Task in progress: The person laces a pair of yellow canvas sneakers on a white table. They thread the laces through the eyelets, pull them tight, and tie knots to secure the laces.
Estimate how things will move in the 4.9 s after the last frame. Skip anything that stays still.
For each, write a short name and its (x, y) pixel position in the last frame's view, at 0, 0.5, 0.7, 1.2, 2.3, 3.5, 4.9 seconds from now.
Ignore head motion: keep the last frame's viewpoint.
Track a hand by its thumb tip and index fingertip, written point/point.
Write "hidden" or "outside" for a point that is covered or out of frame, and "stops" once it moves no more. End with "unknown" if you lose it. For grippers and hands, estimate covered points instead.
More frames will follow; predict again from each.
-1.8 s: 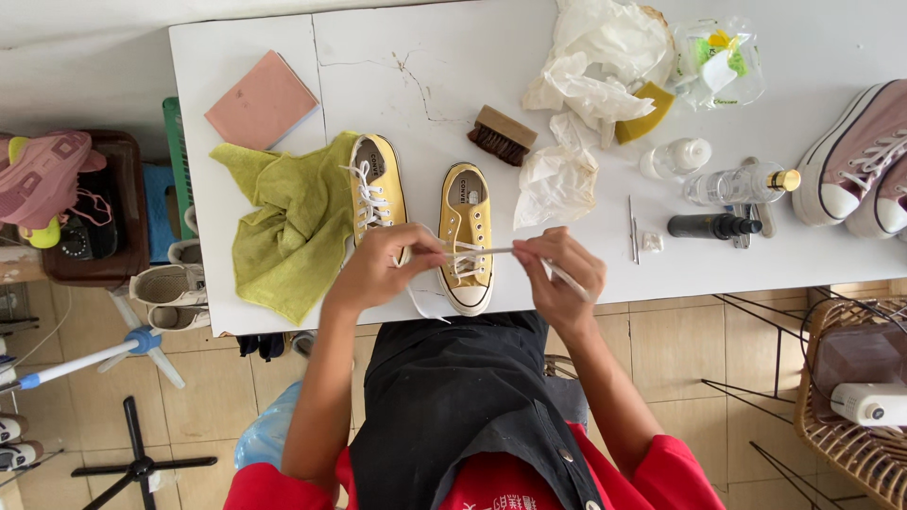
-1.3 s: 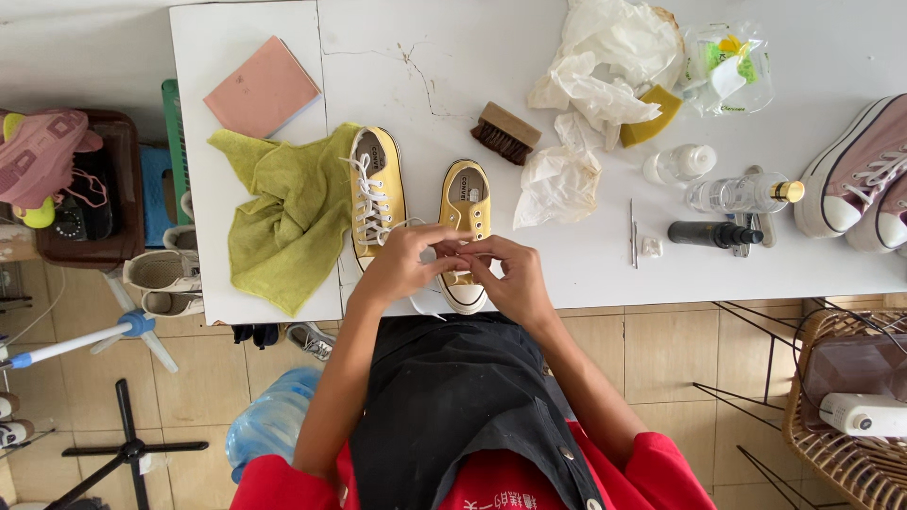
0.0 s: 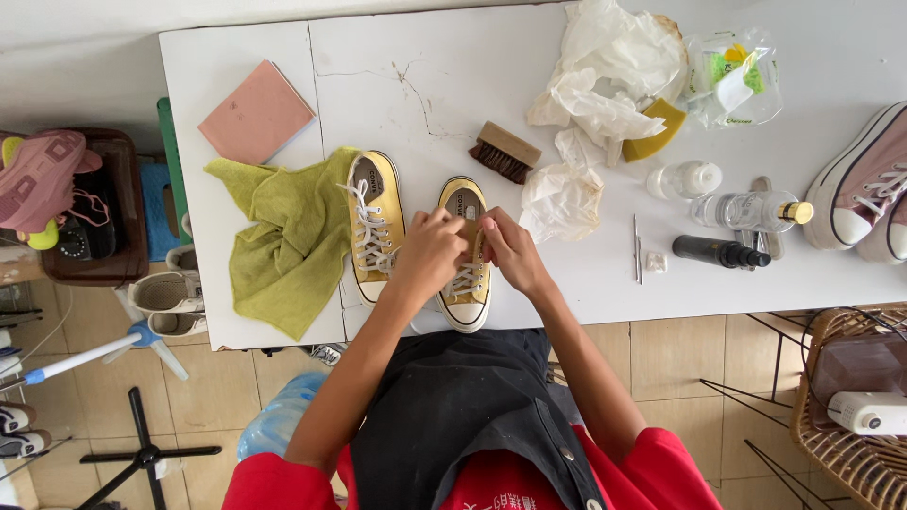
white shoelace: (465, 273) (470, 275) (471, 274) (478, 269) (465, 281) (460, 281) (474, 401)
left hand: (463, 256)/(460, 259) (477, 256)/(475, 256) (478, 255)/(474, 257) (464, 271)/(458, 265) (446, 286)/(442, 277) (427, 280)/(431, 289) (490, 317)/(498, 308)
right hand: (488, 218)/(473, 230) (483, 264)/(486, 259) (487, 259)/(485, 256) (598, 266)/(599, 266) (484, 267)/(492, 275) (517, 282)/(516, 284) (544, 272)/(576, 280)

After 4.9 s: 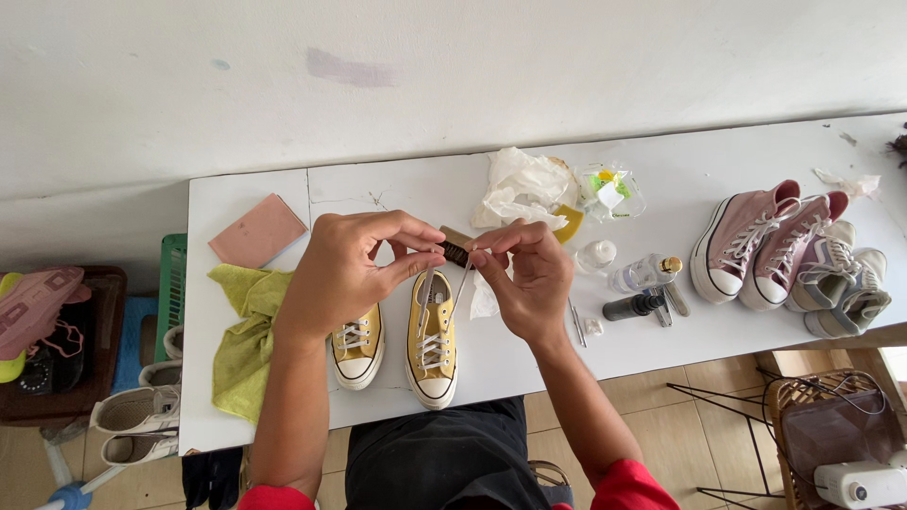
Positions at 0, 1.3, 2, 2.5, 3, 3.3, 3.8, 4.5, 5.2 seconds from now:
yellow canvas sneaker: (432, 337) (432, 337) (430, 321) stops
left hand: (436, 261)/(439, 248) (416, 322)/(415, 316) (391, 319)/(395, 318) (419, 323)/(404, 314) (400, 310)/(396, 333) (414, 312)/(405, 320) (412, 322)/(406, 324) (421, 309)/(413, 310) (398, 315)/(401, 301)
right hand: (471, 250)/(490, 251) (428, 327)/(432, 325) (429, 333)/(419, 305) (445, 324)/(443, 317) (440, 298)/(440, 310) (433, 293)/(435, 297) (433, 298)/(436, 295) (443, 318)/(441, 313) (435, 297)/(441, 301)

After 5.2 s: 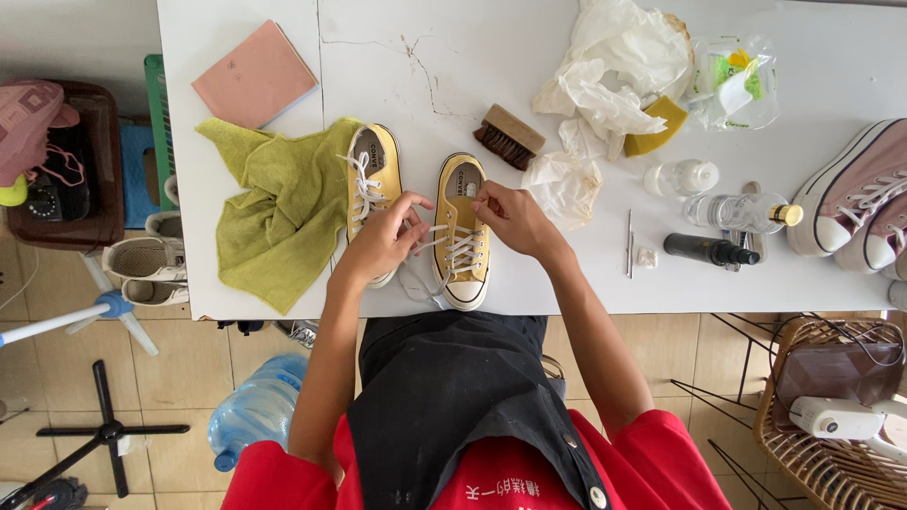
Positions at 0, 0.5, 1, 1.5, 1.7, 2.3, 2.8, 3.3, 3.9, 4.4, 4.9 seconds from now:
left hand: (428, 228)/(433, 209) (469, 253)/(465, 238) (481, 234)/(475, 237) (462, 217)/(455, 224) (459, 217)/(454, 229) (469, 240)/(460, 236) (474, 247)/(456, 240) (444, 274)/(455, 219) (460, 275)/(436, 250) (461, 225)/(454, 227) (458, 245)/(440, 241)
right hand: (474, 208)/(481, 212) (491, 230)/(477, 203) (497, 219)/(491, 215) (469, 238)/(470, 230) (477, 236)/(478, 232) (466, 201)/(472, 208) (470, 205)/(479, 211) (474, 260)/(476, 224) (488, 271)/(492, 239) (480, 249)/(488, 236) (477, 253)/(487, 240)

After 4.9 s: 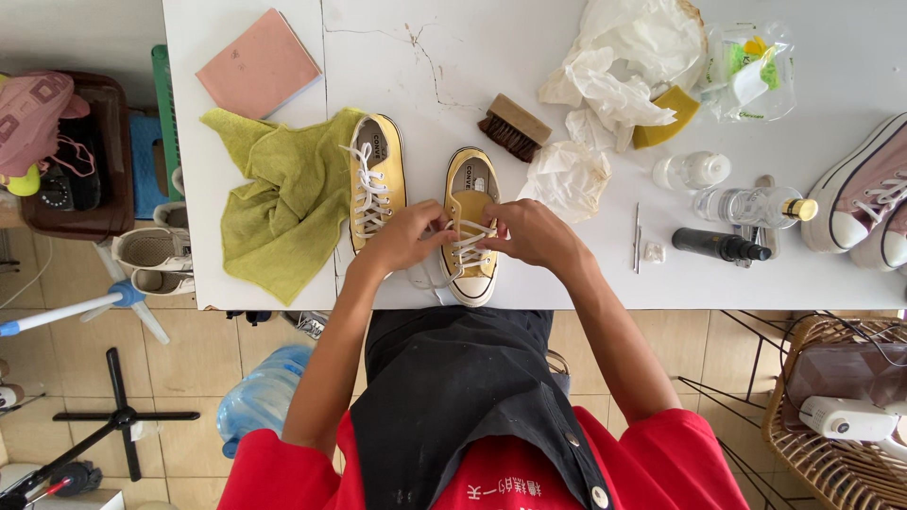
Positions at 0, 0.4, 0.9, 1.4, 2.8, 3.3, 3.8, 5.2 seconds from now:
white shoelace: (469, 242) (467, 243) (466, 243) (438, 237) (472, 239) (471, 238) (473, 240) (477, 242)
left hand: (460, 237)/(442, 233) (443, 235)/(438, 240) (426, 228)/(421, 244) (424, 228)/(419, 257) (480, 224)/(471, 219) (476, 215)/(473, 216) (488, 220)/(479, 225) (496, 218)/(497, 223)
right hand: (479, 246)/(489, 232) (482, 237)/(484, 231) (482, 239)/(483, 233) (446, 236)/(440, 236) (488, 181)/(476, 191) (501, 185)/(489, 186) (495, 218)/(495, 215) (504, 237)/(505, 228)

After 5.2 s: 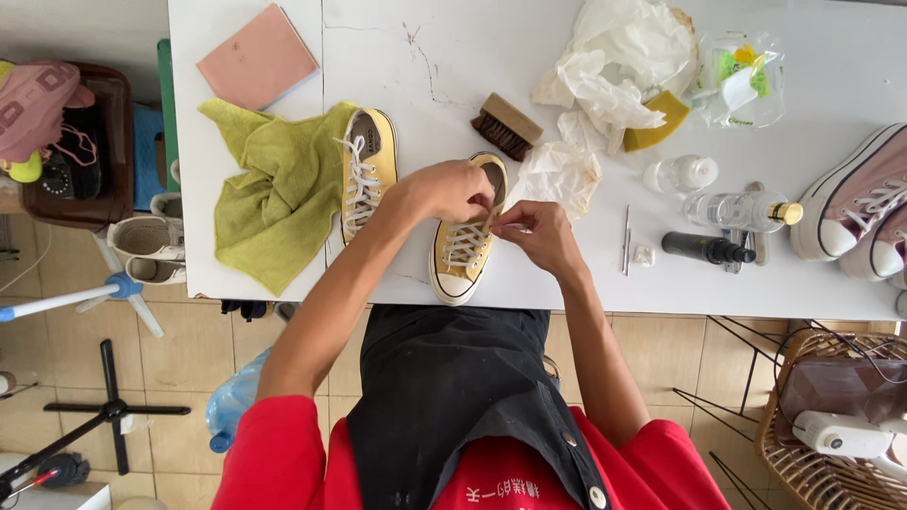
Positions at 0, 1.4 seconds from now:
left hand: (486, 213)/(487, 219) (461, 232)/(454, 229)
right hand: (493, 232)/(494, 223) (474, 199)/(497, 218)

